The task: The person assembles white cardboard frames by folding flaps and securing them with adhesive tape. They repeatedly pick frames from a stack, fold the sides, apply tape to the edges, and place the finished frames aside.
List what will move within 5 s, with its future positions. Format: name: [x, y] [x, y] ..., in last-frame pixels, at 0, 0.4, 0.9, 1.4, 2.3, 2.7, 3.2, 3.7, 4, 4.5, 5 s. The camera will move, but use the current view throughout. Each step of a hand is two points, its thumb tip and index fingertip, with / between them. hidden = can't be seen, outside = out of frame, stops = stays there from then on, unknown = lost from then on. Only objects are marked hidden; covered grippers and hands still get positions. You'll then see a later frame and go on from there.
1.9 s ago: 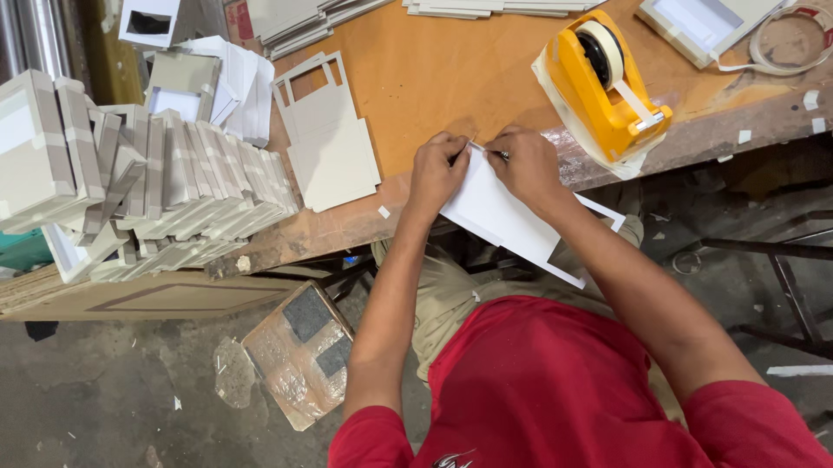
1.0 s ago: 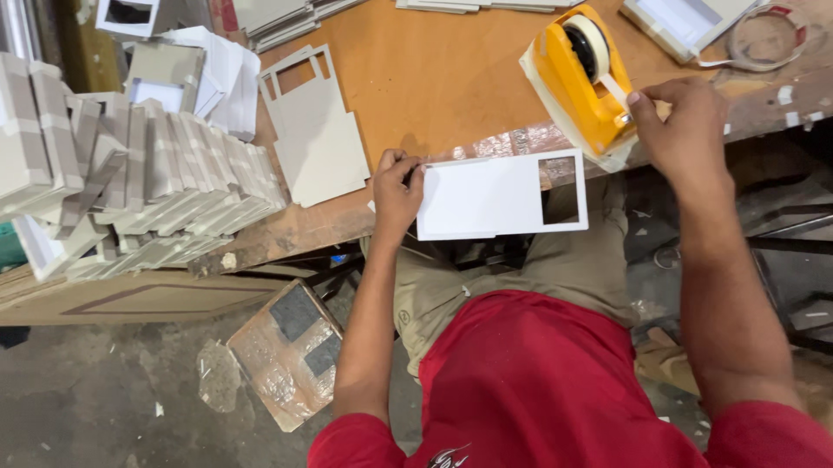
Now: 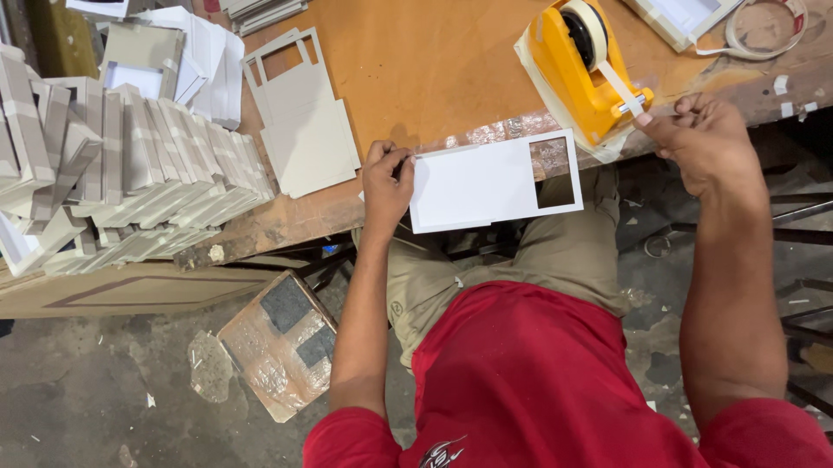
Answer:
white cardboard frame box with window: [496, 181] [498, 176] [466, 161] [448, 154] [461, 173] [458, 169] [481, 204] [482, 207] [481, 209] [494, 204] [445, 138]
short strip of white tape: [639, 114] [659, 154] hidden hidden [508, 136] [518, 122] [537, 140] [510, 141] [510, 148] hidden hidden
left hand: [410, 160]/[409, 152] [414, 159]/[409, 155] [443, 230]/[430, 235] [438, 173]/[417, 155] [435, 164]/[427, 150] [423, 157]/[422, 156] [442, 185]/[440, 180] [445, 185]/[444, 182] [446, 186]/[444, 183] [448, 184]/[447, 177] [421, 145]/[414, 137]
right hand: [645, 119]/[674, 115] [658, 152]/[673, 155] [503, 204]/[522, 187] [510, 176]/[513, 169] [495, 156]/[494, 144] [498, 144]/[499, 128] [539, 141]/[554, 101] [517, 140]/[507, 92] [513, 147]/[506, 97] [504, 108]/[536, 66] [482, 130]/[484, 119]

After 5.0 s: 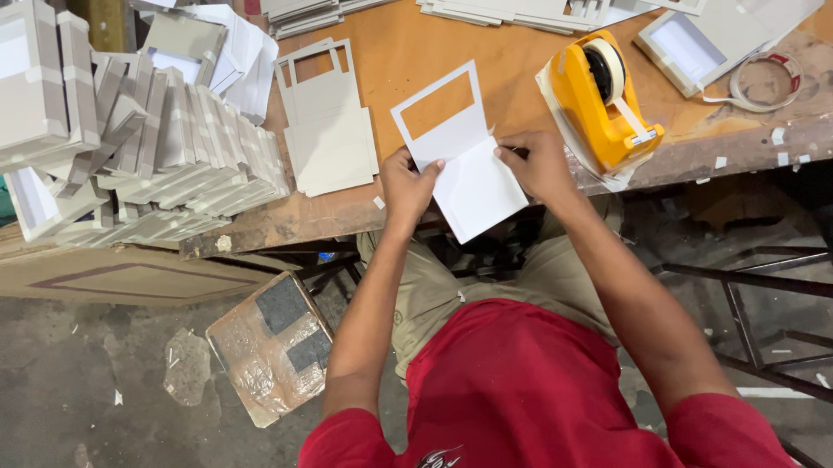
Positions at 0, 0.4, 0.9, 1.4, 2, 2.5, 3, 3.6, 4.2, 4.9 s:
white cardboard frame box with window: [462, 156] [460, 168] [460, 169] [463, 167] [469, 174] [470, 176] [480, 174] [500, 173] [505, 130] [507, 130]
short strip of white tape: hidden hidden hidden hidden [634, 114] [653, 151] [621, 194] [582, 196] [539, 198] [533, 189]
left hand: [440, 160]/[434, 152] [439, 167]/[429, 145] [436, 168]/[433, 149] [440, 167]/[434, 150] [444, 170]/[438, 159] [443, 171]/[437, 160] [464, 203]/[411, 178] [461, 203]/[457, 163] [469, 146]/[469, 140] [474, 148]/[473, 136]
right hand: [498, 152]/[500, 142] [493, 156]/[494, 150] [492, 157]/[488, 119] [490, 153]/[497, 147] [643, 119]/[649, 122] [660, 153]/[683, 149] [618, 203]/[637, 198] [531, 209]/[546, 180] [545, 203]/[563, 158] [538, 191]/[560, 144]

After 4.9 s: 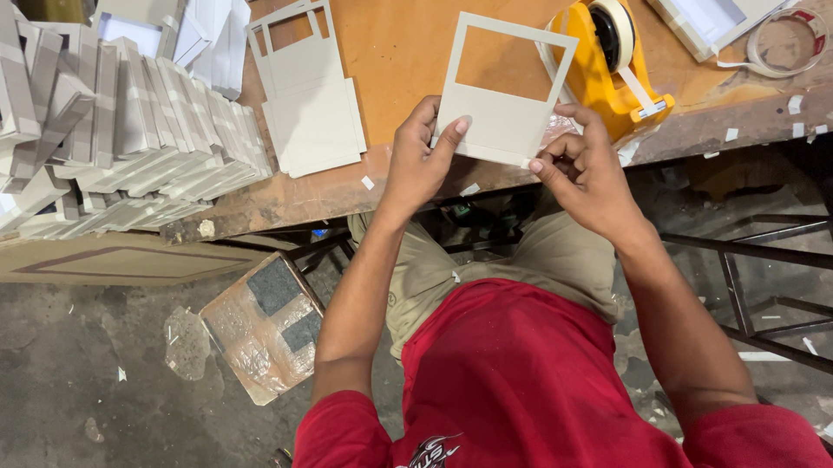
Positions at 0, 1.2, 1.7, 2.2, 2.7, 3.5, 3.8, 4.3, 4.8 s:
white cardboard frame box with window: [502, 99] [490, 100] [499, 116] [485, 113] [489, 114] [483, 106] [475, 114] [492, 96] [474, 109]
left hand: [466, 120]/[465, 106] [450, 123]/[453, 113] [414, 132]/[415, 121] [438, 156]/[435, 150] [460, 191]/[457, 157] [487, 291]/[491, 303] outside outside [420, 143]/[369, 120]
right hand: [535, 165]/[560, 113] [569, 130]/[593, 96] [464, 166]/[470, 166] [454, 165]/[454, 158] [471, 173]/[453, 155] [471, 173]/[451, 151] [462, 173]/[448, 152] [471, 157]/[458, 132] [449, 164]/[444, 150]

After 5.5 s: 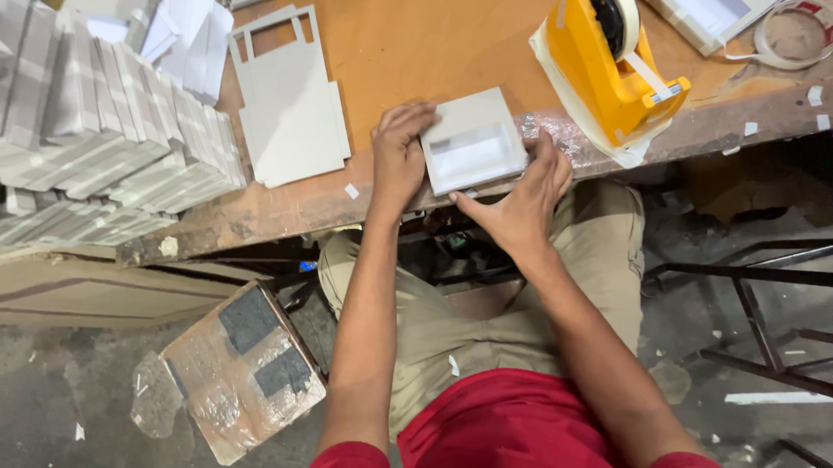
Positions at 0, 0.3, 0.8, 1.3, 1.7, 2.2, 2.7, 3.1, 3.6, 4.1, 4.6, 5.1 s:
white cardboard frame box with window: [471, 140] [474, 135] [469, 138] [473, 135] [474, 140] [476, 135] [474, 130] [477, 125] [473, 128] [474, 127] [480, 128] [490, 130]
short strip of white tape: hidden hidden hidden [653, 63] [677, 93] [713, 133] [568, 179] [541, 158] [535, 157] [532, 155] [531, 160] [534, 170]
left hand: [413, 142]/[435, 119] [437, 140]/[439, 126] [471, 174]/[463, 141] [473, 163]/[461, 137] [472, 164]/[459, 140] [470, 161]/[457, 136] [503, 178]/[499, 167] [511, 171]/[507, 162] [510, 171]/[505, 163] [510, 170]/[505, 163] [516, 173]/[518, 164] [520, 183]/[521, 165]
right hand: [457, 194]/[542, 130] [464, 194]/[546, 129] [679, 100]/[690, 83] [671, 69]/[675, 74] [686, 97]/[715, 79] [728, 140]/[742, 139] [577, 193]/[594, 173] [545, 157]/[561, 144] [535, 150]/[556, 151] [533, 150]/[556, 154] [534, 155]/[552, 160] [540, 174]/[542, 172]

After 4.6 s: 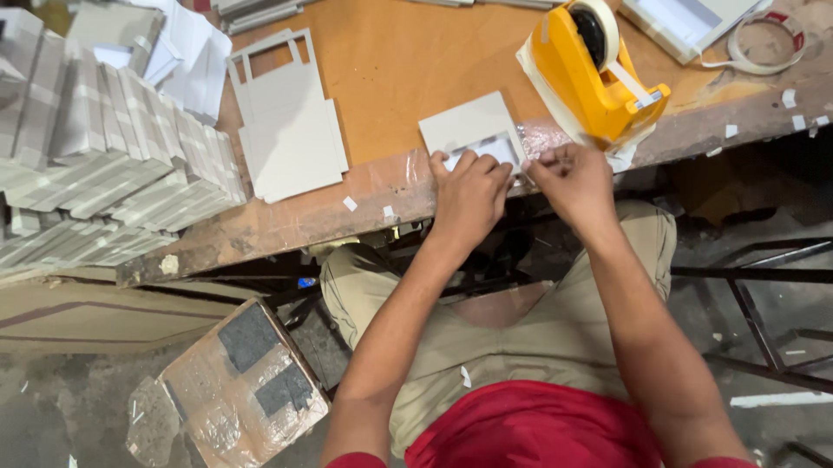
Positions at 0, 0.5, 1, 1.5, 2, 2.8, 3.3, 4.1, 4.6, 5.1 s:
white cardboard frame box with window: [472, 138] [482, 139] [479, 141] [484, 146] [472, 179] [499, 226] [485, 227] [430, 135] stops
short strip of white tape: [523, 166] [526, 176] [523, 180] [524, 185] [516, 213] [522, 264] [527, 262] hidden hidden hidden
short strip of white tape: hidden hidden hidden hidden hidden hidden hidden [619, 72] [643, 86] [658, 107]
left hand: [509, 180]/[511, 171] [514, 188]/[513, 171] [514, 185]/[518, 174] [517, 207]/[518, 178] [500, 227]/[510, 201] [502, 276]/[507, 252] [510, 276]/[514, 253] [473, 178]/[464, 162] [431, 181]/[408, 149] [440, 189]/[412, 151]
right hand: [526, 162]/[544, 165] [532, 180]/[535, 178] [529, 186]/[529, 177] [528, 190]/[528, 188] [523, 220]/[522, 211] [548, 230]/[571, 224] [518, 272]/[534, 264] [636, 82]/[649, 77] [660, 95]/[689, 86] [671, 112]/[706, 105]

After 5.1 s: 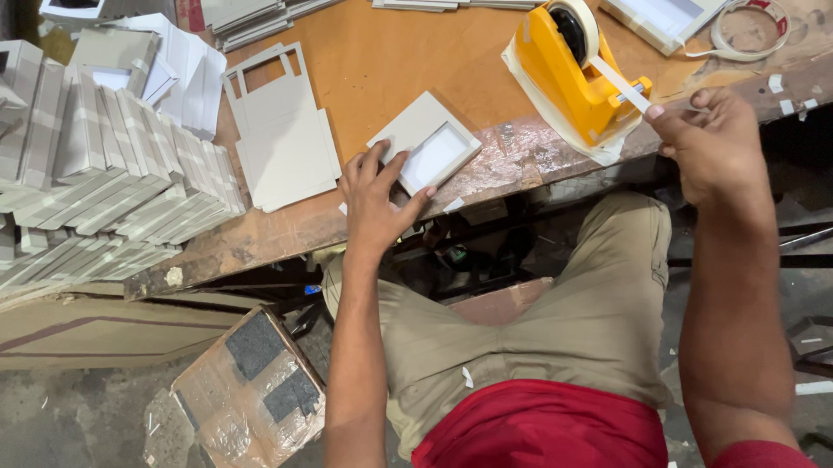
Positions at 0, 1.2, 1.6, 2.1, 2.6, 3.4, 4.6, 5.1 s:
white cardboard frame box with window: [423, 144] [428, 135] [431, 134] [434, 134] [434, 134] [434, 135] [436, 133] [431, 156]
short strip of white tape: [643, 104] [454, 177] [444, 179] [444, 179] [446, 179] [446, 182] [459, 181] [466, 202]
left hand: [435, 192]/[406, 157] [448, 184]/[410, 132] [451, 187]/[405, 129] [453, 194]/[408, 135] [452, 195]/[408, 136] [452, 204]/[409, 138] [442, 193]/[403, 136] [409, 156]/[395, 140]
right hand: [656, 108]/[689, 99] [455, 174]/[472, 161] [448, 176]/[468, 164] [446, 178]/[463, 171] [448, 176]/[466, 171] [449, 183]/[463, 184] [460, 180]/[465, 182] [465, 202]/[465, 199]

